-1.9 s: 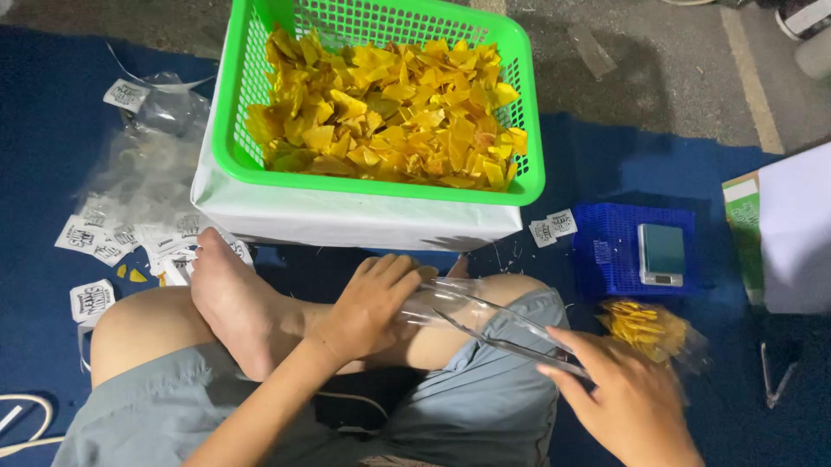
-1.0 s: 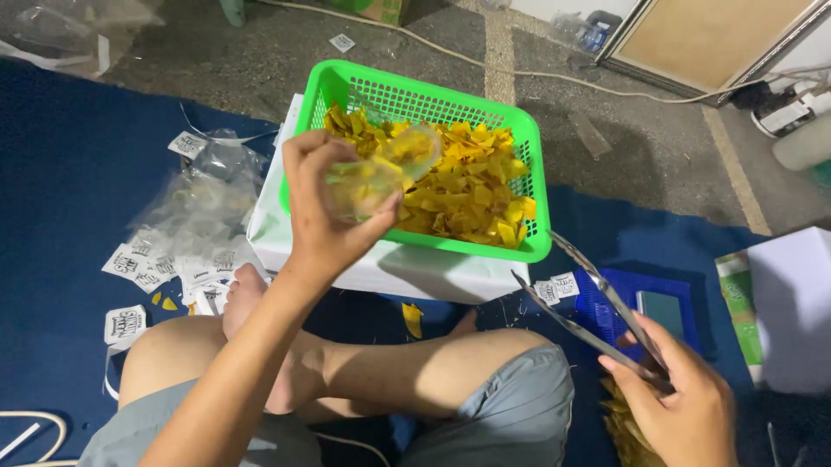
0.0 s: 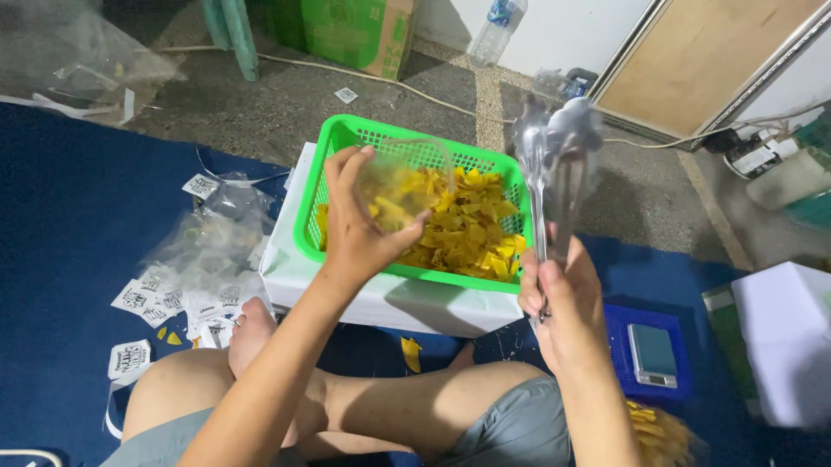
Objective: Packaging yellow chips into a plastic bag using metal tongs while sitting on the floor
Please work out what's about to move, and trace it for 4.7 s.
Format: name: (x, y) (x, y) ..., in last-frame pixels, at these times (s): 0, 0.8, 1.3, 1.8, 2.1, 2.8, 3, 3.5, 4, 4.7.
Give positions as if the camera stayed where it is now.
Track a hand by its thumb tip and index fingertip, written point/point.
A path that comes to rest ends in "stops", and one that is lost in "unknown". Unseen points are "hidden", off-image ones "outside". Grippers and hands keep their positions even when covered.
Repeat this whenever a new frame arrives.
metal tongs: (553, 195) (514, 124) (531, 198) (454, 212) (451, 219) (482, 205) (530, 169) (539, 185) (542, 183) (538, 155)
clear plastic bag: (405, 184) (460, 235) (383, 179) (372, 169) (375, 166) (381, 166) (400, 168) (402, 175) (399, 172) (387, 156)
small bunch of yellow chips: hidden hidden hidden hidden hidden (420, 178) (465, 136) (436, 156) (438, 155) hidden
left hand: (426, 211)/(371, 149) (461, 264)/(427, 191) (402, 201)/(335, 138) (383, 198)/(322, 133) (382, 198)/(322, 133) (388, 203)/(332, 130) (393, 213)/(354, 138) (396, 215)/(357, 141) (398, 215)/(357, 142) (398, 207)/(354, 145)
right hand: (546, 267)/(539, 229) (494, 213)/(530, 157) (559, 246)/(550, 227) (466, 217)/(485, 226) (460, 230)/(474, 231) (504, 224)/(503, 214) (558, 203)/(560, 225) (571, 224)/(571, 188) (566, 215)/(583, 181) (561, 196)/(582, 151)

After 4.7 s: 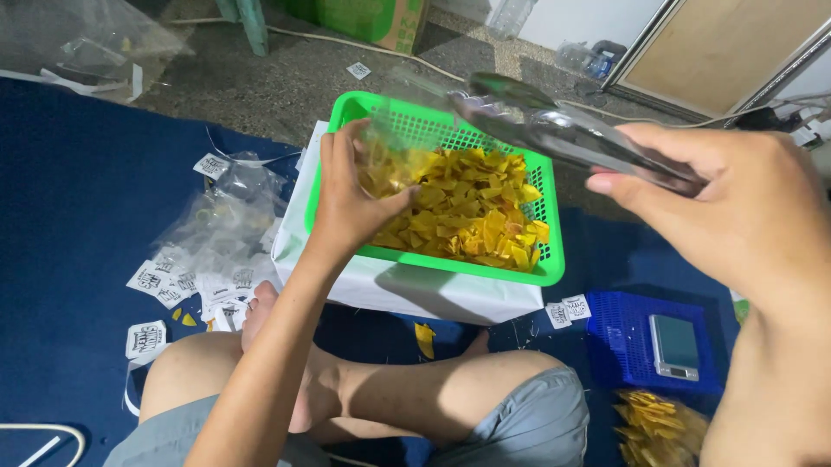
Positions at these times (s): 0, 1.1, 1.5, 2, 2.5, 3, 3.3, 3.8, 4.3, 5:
metal tongs: (574, 136) (483, 160) (508, 161) (562, 154) (528, 138) (508, 150) (523, 147) (545, 144) (545, 144) (555, 144)
clear plastic bag: (405, 136) (373, 123) (389, 129) (403, 143) (403, 146) (396, 148) (402, 140) (413, 141) (416, 144) (421, 144)
large bunch of yellow chips: hidden hidden (444, 144) (494, 110) (439, 66) (426, 99) (448, 96) (466, 93) (463, 103) (472, 108)
left hand: (416, 191)/(370, 124) (401, 177)/(337, 113) (406, 183)/(349, 113) (403, 191)/(368, 127) (409, 199)/(368, 124) (410, 192)/(373, 143) (406, 188)/(372, 148) (410, 182)/(374, 146) (409, 184)/(378, 158) (414, 188)/(374, 155)
right hand: (599, 182)/(624, 132) (504, 177)/(504, 160) (534, 185)/(533, 167) (590, 189)/(585, 174) (551, 187)/(561, 153) (530, 191)/(536, 160) (544, 188)/(549, 161) (565, 180)/(579, 153) (564, 176)/(574, 152) (576, 176)/(589, 154)

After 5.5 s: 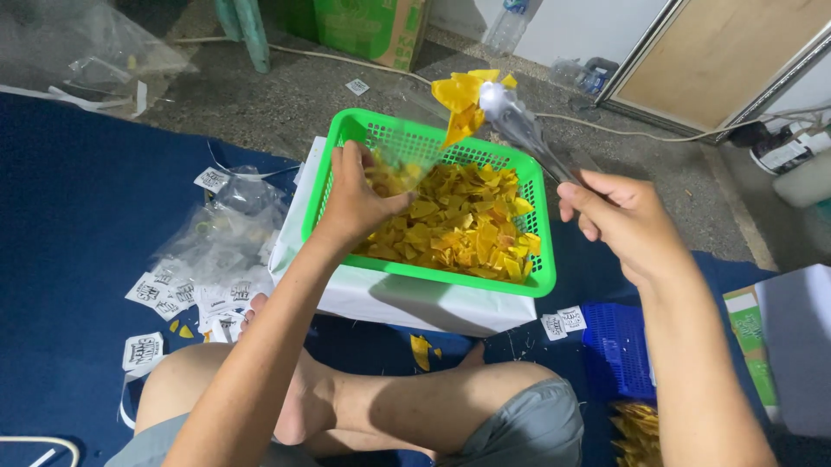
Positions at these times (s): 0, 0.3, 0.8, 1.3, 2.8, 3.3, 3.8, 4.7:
metal tongs: (535, 143) (518, 150) (546, 172) (523, 224) (575, 159) (530, 163) (533, 157) (525, 104)
clear plastic bag: (410, 148) (407, 149) (402, 143) (404, 137) (420, 148) (412, 155) (414, 159) (456, 175)
large bunch of yellow chips: (465, 101) (447, 107) (488, 130) hidden hidden hidden hidden hidden
small yellow chip: hidden hidden hidden hidden (508, 114) (433, 129) (435, 128) hidden
left hand: (412, 197)/(371, 165) (409, 197)/(369, 163) (402, 193)/(359, 163) (416, 196)/(368, 136) (415, 203)/(385, 155) (415, 202)/(379, 151) (414, 204)/(382, 151) (451, 227)/(416, 159)
right hand: (563, 188)/(563, 210) (547, 188)/(544, 167) (567, 206)/(575, 187) (536, 241)/(538, 219) (601, 206)/(593, 203) (561, 200)/(565, 163) (555, 188)/(568, 158) (494, 168)/(543, 138)

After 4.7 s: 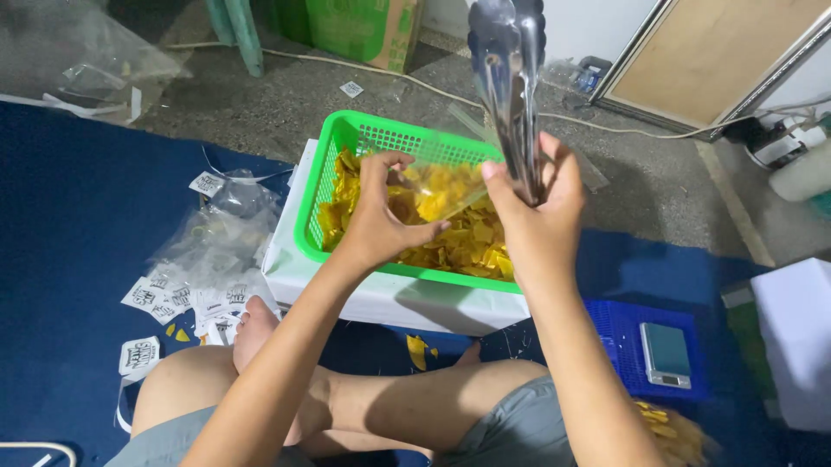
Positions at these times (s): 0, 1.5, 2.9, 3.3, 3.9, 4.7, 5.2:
metal tongs: (514, 104) (541, 213) (460, 190) (496, 180) (571, 124) (556, 141) (536, 147)
clear plastic bag: (448, 175) (375, 130) (384, 142) (392, 138) (420, 165) (419, 171) (423, 175)
yellow chip: hidden hidden hidden (438, 150) (468, 116) (466, 138) (451, 163)
left hand: (444, 227)/(408, 160) (388, 198)/(345, 121) (394, 200)/(357, 129) (393, 202)/(359, 129) (396, 222)/(390, 142) (399, 228)/(399, 148) (398, 228)/(400, 149)
right hand: (484, 167)/(532, 137) (537, 245)/(550, 195) (480, 205)/(480, 183) (519, 201)/(524, 181) (617, 143)/(613, 106) (624, 127)/(604, 122) (592, 152)/(566, 140)

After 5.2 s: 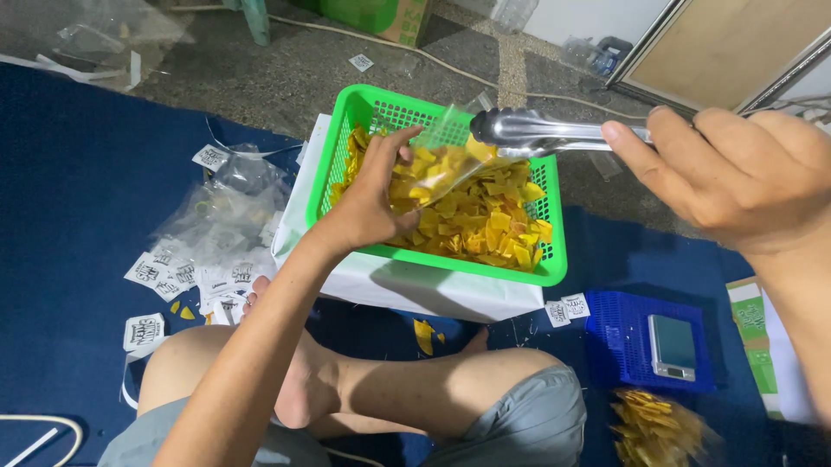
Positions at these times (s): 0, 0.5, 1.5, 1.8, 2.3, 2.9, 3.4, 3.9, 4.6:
metal tongs: (574, 134) (579, 123) (474, 192) (471, 196) (572, 152) (616, 121) (548, 143) (629, 105) (573, 217)
clear plastic bag: (444, 158) (441, 156) (392, 106) (396, 108) (408, 119) (431, 150) (438, 155) (414, 125) (396, 111)
yellow chip: hidden hidden hidden hidden (490, 99) (483, 110) (432, 152) (411, 140) hidden
left hand: (414, 214)/(422, 130) (414, 210)/(417, 129) (396, 169)/(354, 96) (398, 169)/(357, 94) (400, 180)/(375, 109) (407, 201)/(403, 120) (407, 205)/(408, 121) (397, 183)/(380, 109) (393, 173)/(364, 104)
right hand: (637, 141)/(609, 127) (645, 113)/(630, 110) (483, 210)/(489, 187) (490, 209)/(487, 191) (589, 185)/(597, 158) (672, 144)/(679, 97) (598, 162)/(587, 119) (627, 152)/(641, 71) (598, 234)/(593, 197)

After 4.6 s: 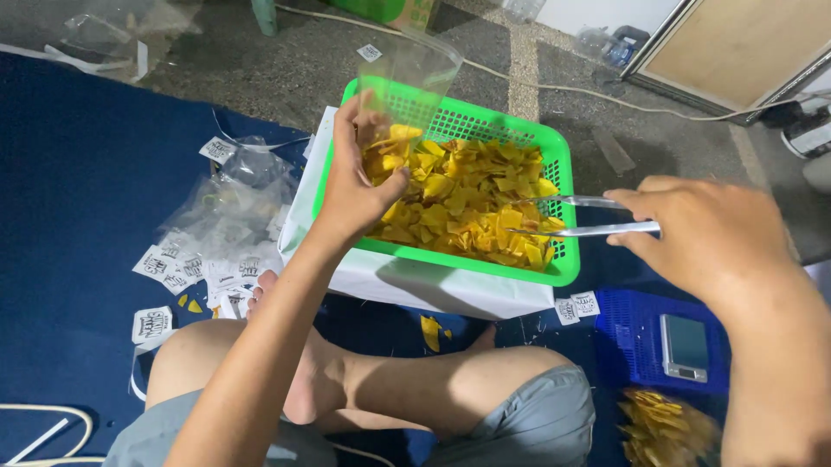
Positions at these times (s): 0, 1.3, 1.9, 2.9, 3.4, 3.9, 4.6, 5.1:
metal tongs: (587, 217) (475, 177) (478, 176) (510, 185) (527, 168) (614, 129) (587, 136) (575, 125)
clear plastic bag: (405, 106) (413, 112) (416, 110) (423, 113) (425, 115) (428, 127) (444, 152) (442, 158)
large yellow chip with orange piece: hidden hidden hidden hidden (471, 137) (514, 62) (482, 133) (462, 139)
left hand: (401, 170)/(372, 98) (403, 171)/(371, 96) (405, 170)/(374, 93) (409, 173)/(380, 94) (409, 172)/(381, 94) (408, 180)/(385, 102) (420, 202)/(419, 121) (421, 203)/(420, 125)
right hand: (613, 235)/(608, 196) (498, 183)/(512, 181) (503, 189)/(512, 183) (537, 202)/(534, 189) (557, 196)/(555, 179) (641, 178)/(653, 138) (641, 137)/(628, 113) (637, 122)/(608, 97)

